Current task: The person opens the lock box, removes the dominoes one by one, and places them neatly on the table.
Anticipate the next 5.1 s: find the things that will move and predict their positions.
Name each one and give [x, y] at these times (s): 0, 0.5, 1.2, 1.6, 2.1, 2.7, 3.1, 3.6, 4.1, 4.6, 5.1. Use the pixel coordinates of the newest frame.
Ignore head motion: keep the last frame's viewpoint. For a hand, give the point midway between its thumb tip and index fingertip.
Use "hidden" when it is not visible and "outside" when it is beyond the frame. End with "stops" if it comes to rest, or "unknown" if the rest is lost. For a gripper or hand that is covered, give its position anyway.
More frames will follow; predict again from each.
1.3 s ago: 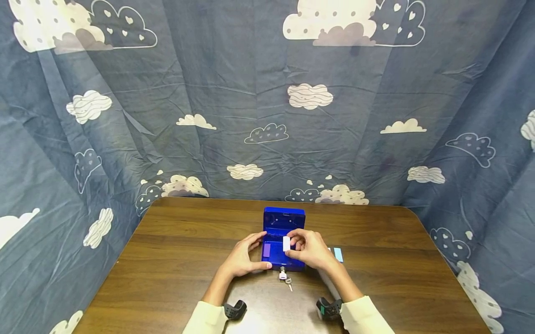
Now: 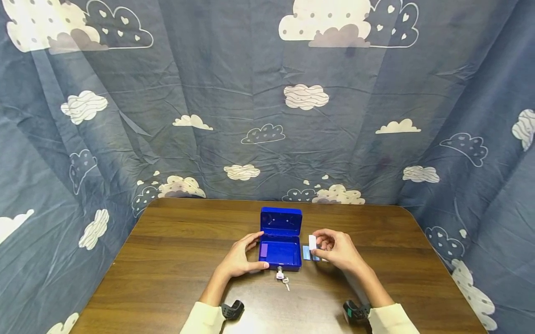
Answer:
white domino: [313, 242] [322, 244] [337, 250] [343, 251] stops
right hand: [320, 244] [329, 245] [344, 251] [350, 251] [352, 252] [352, 252] [352, 251] [348, 247] [333, 243] [318, 240] [304, 237]

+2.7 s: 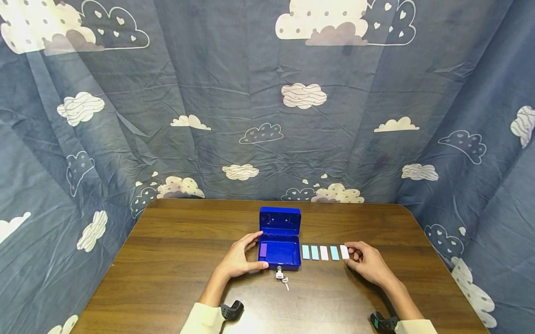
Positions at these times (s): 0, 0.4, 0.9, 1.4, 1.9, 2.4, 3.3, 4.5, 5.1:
right hand: [351, 251] [352, 250] [348, 246] [332, 242] [317, 239] [303, 236] [281, 238] [271, 247] [271, 249]

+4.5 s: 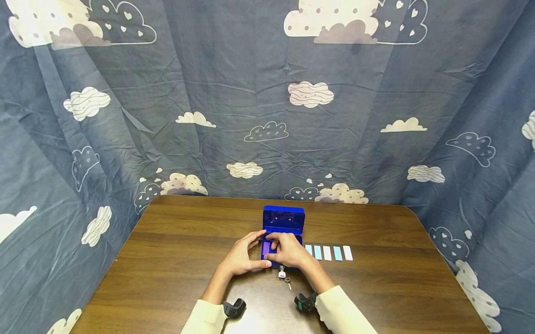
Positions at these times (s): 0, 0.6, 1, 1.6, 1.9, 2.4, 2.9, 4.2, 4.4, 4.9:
purple domino: [266, 248] [266, 248] [267, 248] [270, 247] [275, 244] [288, 239] [304, 238] [348, 244] [352, 246] [357, 251]
right hand: [274, 246] [274, 248] [274, 249] [278, 247] [282, 244] [294, 241] [310, 239] [353, 245] [357, 246] [362, 250]

